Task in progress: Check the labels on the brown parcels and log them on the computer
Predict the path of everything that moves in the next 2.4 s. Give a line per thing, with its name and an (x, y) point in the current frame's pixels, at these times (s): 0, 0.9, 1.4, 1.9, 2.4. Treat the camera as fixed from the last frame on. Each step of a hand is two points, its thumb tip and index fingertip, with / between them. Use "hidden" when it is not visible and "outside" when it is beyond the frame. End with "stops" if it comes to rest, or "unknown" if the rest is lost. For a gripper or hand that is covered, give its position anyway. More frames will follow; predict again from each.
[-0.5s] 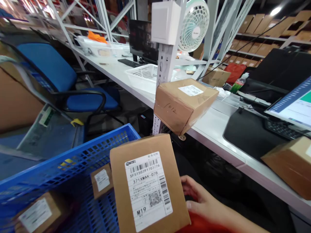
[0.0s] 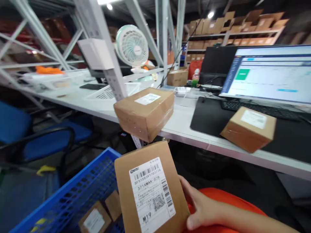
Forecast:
brown parcel with M19 label: (151, 192) (220, 156) (215, 159) (213, 159) (217, 161)
right hand: outside/(168, 174) (273, 201)/(232, 156) (269, 207)/(230, 156) (257, 204)/(232, 157) (260, 210)/(235, 159)

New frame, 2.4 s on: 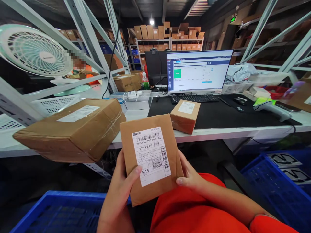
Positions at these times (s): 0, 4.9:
brown parcel with M19 label: (151, 157) (145, 111)
right hand: (179, 182)/(171, 147) (176, 149)/(174, 143)

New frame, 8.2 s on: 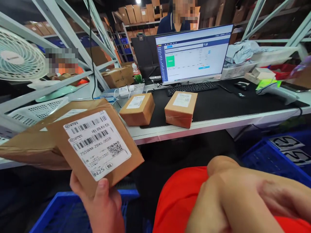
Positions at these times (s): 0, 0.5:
brown parcel with N25 label: (95, 148) (103, 150)

